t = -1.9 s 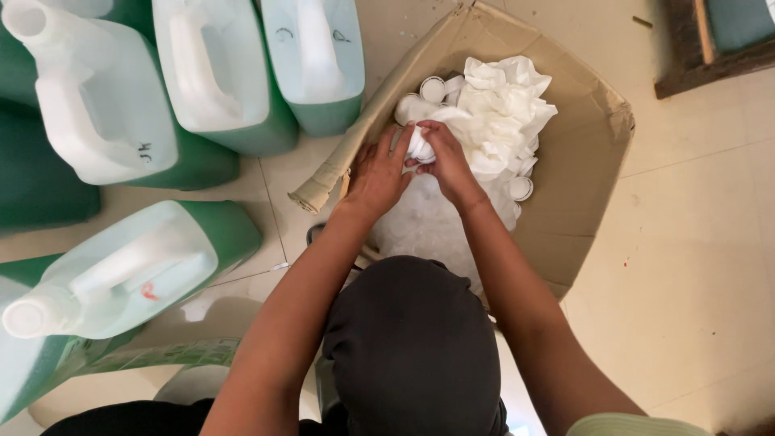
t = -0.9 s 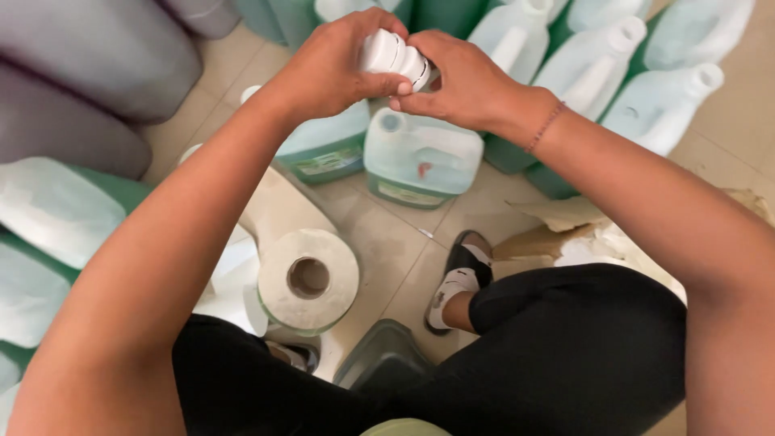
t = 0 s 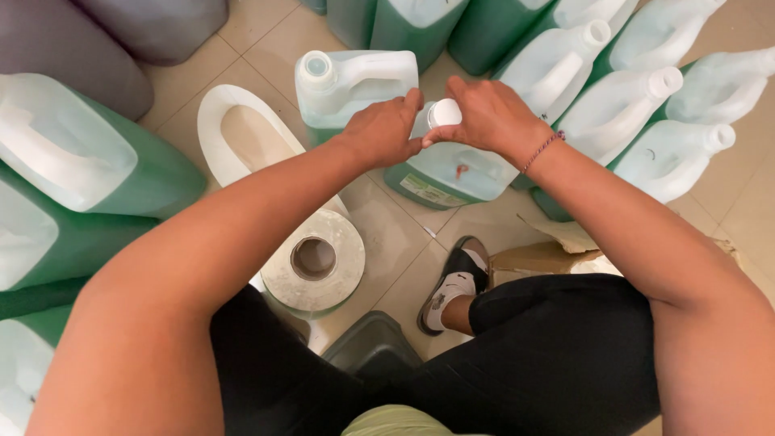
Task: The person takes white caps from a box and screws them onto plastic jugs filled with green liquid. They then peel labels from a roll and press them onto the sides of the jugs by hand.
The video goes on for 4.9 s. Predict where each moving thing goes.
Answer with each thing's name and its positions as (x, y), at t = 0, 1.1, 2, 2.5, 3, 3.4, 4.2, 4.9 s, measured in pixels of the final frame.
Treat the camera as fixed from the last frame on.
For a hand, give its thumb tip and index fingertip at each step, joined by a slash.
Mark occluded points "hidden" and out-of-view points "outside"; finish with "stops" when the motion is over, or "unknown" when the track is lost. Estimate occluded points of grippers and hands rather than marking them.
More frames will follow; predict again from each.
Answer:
white screw cap: (444, 114) (440, 107) (442, 115) (437, 128) (436, 117) (431, 106) (430, 101) (430, 111)
left hand: (424, 145)/(414, 108) (435, 147)/(429, 92) (434, 153)/(433, 94) (425, 161)/(437, 107) (424, 154)/(433, 97) (425, 150)/(431, 93) (428, 140)/(423, 104) (423, 141)/(427, 93)
right hand: (431, 147)/(459, 104) (424, 124)/(444, 89) (439, 129)/(431, 101) (430, 141)/(446, 110) (425, 131)/(444, 104) (421, 116)/(448, 88) (419, 96)/(449, 89) (422, 124)/(434, 98)

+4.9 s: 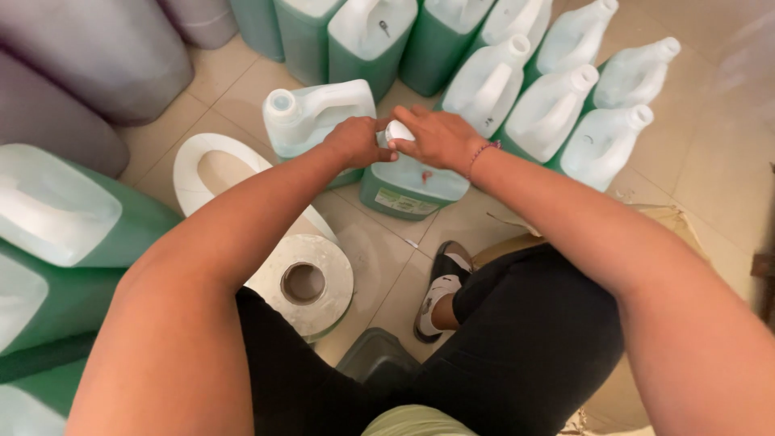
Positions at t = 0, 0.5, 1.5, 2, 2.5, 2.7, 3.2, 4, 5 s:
white screw cap: (398, 132) (396, 122) hidden hidden (418, 132) (421, 135) hidden hidden hidden
white screw cap: hidden hidden hidden hidden hidden hidden (297, 82) (300, 103) (299, 107)
jug of green liquid with red mark: (415, 178) (422, 175) (435, 177) (432, 180) (431, 183) stops
labelled jug of green liquid: (316, 121) (316, 121) (316, 121) (316, 121) (316, 121) (316, 121) (331, 141) (330, 146) (330, 151)
left hand: (397, 160)/(395, 119) (403, 152)/(399, 114) (428, 112)/(427, 107) (434, 120)/(440, 111) (432, 128)/(423, 123) (435, 138)/(429, 126) (277, 113)/(284, 65) (299, 134)/(287, 73) (301, 137)/(290, 70)
right hand: (392, 144)/(400, 120) (394, 118)/(415, 109) (440, 128)/(435, 121) (440, 126)/(436, 129) (439, 133)/(437, 139) (439, 131)/(437, 128) (292, 109)/(291, 70) (315, 124)/(288, 92) (301, 136)/(296, 98)

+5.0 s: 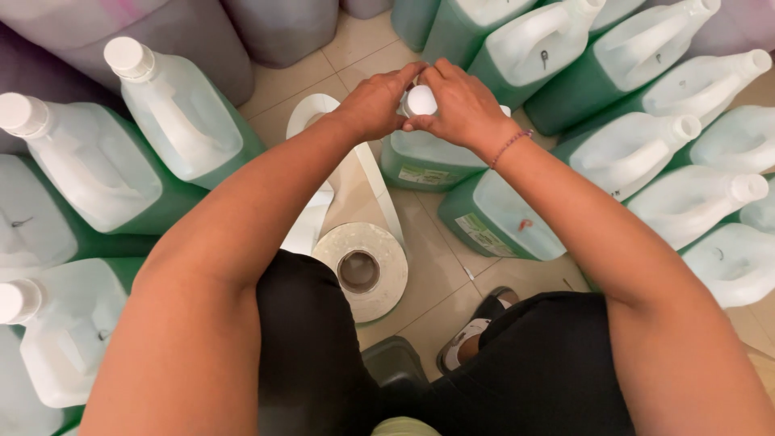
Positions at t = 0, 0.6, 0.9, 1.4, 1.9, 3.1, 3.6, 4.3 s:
white screw cap: (421, 101) (421, 99) (419, 100) (419, 100) (418, 99) (422, 105) (438, 94) (428, 98)
left hand: (408, 129)/(426, 62) (403, 130)/(425, 60) (403, 129)/(426, 56) (403, 129)/(424, 57) (421, 117)/(413, 74) (428, 115)/(432, 97) (441, 99)/(441, 88) (445, 101)/(436, 86)
right hand: (412, 130)/(422, 91) (423, 123)/(429, 88) (420, 125)/(415, 87) (412, 120)/(424, 90) (421, 91)/(439, 75) (450, 88)/(456, 117) (449, 92)/(455, 116) (450, 88)/(460, 120)

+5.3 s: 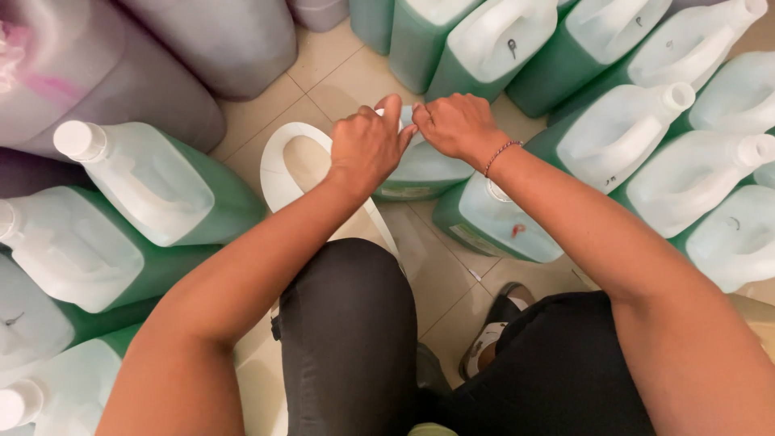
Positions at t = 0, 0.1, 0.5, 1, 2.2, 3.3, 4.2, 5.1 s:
white screw cap: (381, 115) (383, 116) (391, 121) (379, 136) (390, 131) (382, 129) (393, 121) (397, 122)
left hand: (412, 127)/(381, 111) (408, 128)/(383, 112) (400, 133)/(380, 107) (407, 167)/(383, 107) (415, 163)/(392, 110) (412, 158)/(385, 104) (420, 157)/(393, 101) (422, 153)/(386, 100)
right hand: (419, 108)/(437, 135) (418, 107)/(437, 132) (418, 104)/(432, 124) (370, 147)/(385, 117) (388, 143)/(386, 117) (383, 143)/(371, 114) (385, 135)/(408, 108) (377, 109)/(411, 97)

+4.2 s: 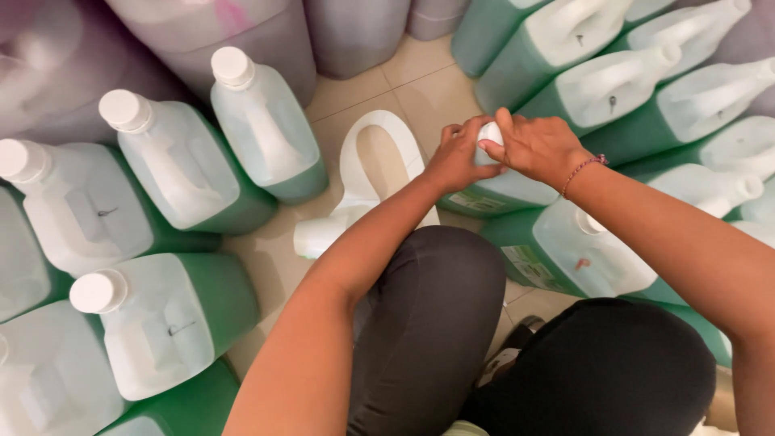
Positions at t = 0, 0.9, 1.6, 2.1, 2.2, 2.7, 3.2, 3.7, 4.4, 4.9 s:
white screw cap: (590, 220) (590, 220) (590, 220) (620, 223) (621, 220) (605, 210) (608, 222) (603, 213) stops
white screw cap: (490, 136) (488, 139) (486, 126) (507, 137) stops
jug of green liquid with red mark: (569, 254) (569, 254) (569, 254) (591, 259) (595, 256) (587, 260) (584, 255) stops
label roll with trailing backing strip: hidden hidden hidden hidden hidden hidden hidden hidden (439, 290) (416, 260)
left hand: (502, 174)/(492, 119) (500, 172)/(482, 117) (493, 171)/(481, 118) (507, 175)/(510, 125) (549, 198)/(553, 167) (568, 234)/(549, 211) (463, 164)/(446, 162) (352, 195)/(353, 163) (413, 288)/(422, 300) (523, 372)/(516, 367)
right hand: (486, 145)/(511, 128) (482, 121)/(511, 120) (471, 121)/(504, 111) (597, 230)/(613, 209) (596, 229)/(619, 214) (581, 211)/(605, 204) (582, 213)/(609, 202) (429, 230)/(429, 220) (516, 354)/(527, 361) (601, 249)/(623, 216)

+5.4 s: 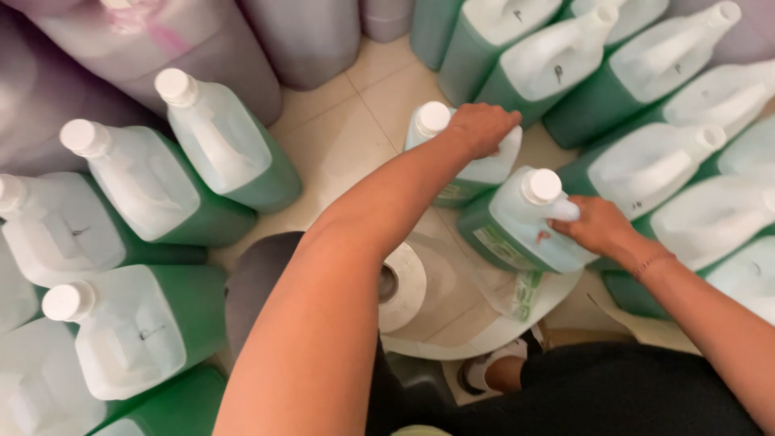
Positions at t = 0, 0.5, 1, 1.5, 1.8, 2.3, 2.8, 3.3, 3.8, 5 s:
white screw cap: (542, 185) (496, 154) (372, 77) (311, 14) outside outside outside outside outside hidden
white screw cap: (432, 117) (365, 90) (247, 34) (230, 34) (233, 33) (226, 41) stops
jug of green liquid with red mark: (533, 228) (492, 202) (387, 138) (339, 87) (333, 68) (325, 57) (333, 69) stops
labelled jug of green liquid: (466, 157) (398, 153) (296, 111) (274, 114) (275, 105) (278, 108) (267, 108) stops
jug of green liquid with black mark: (542, 73) (542, 73) (542, 73) (542, 73) (542, 73) (542, 73) (542, 73) (510, 85) (529, 85) (487, 157)
left hand: (493, 149)/(504, 126) (414, 154)/(443, 138) (286, 106)/(307, 103) (260, 97)/(288, 110) (268, 97)/(291, 105) (260, 107)/(288, 102) (393, 94)/(392, 90) (457, 55)/(457, 49) (491, 46)/outside (482, 126)/(472, 96)
right hand: (552, 224)/(560, 214) (510, 194)/(523, 187) (396, 124)/(409, 125) (335, 67)/(346, 70) (324, 43)/(334, 50) (326, 15)/(337, 27) (460, 36)/(473, 31) (476, 34)/(492, 24) (533, 68)/(547, 55) (510, 150)/(512, 118)

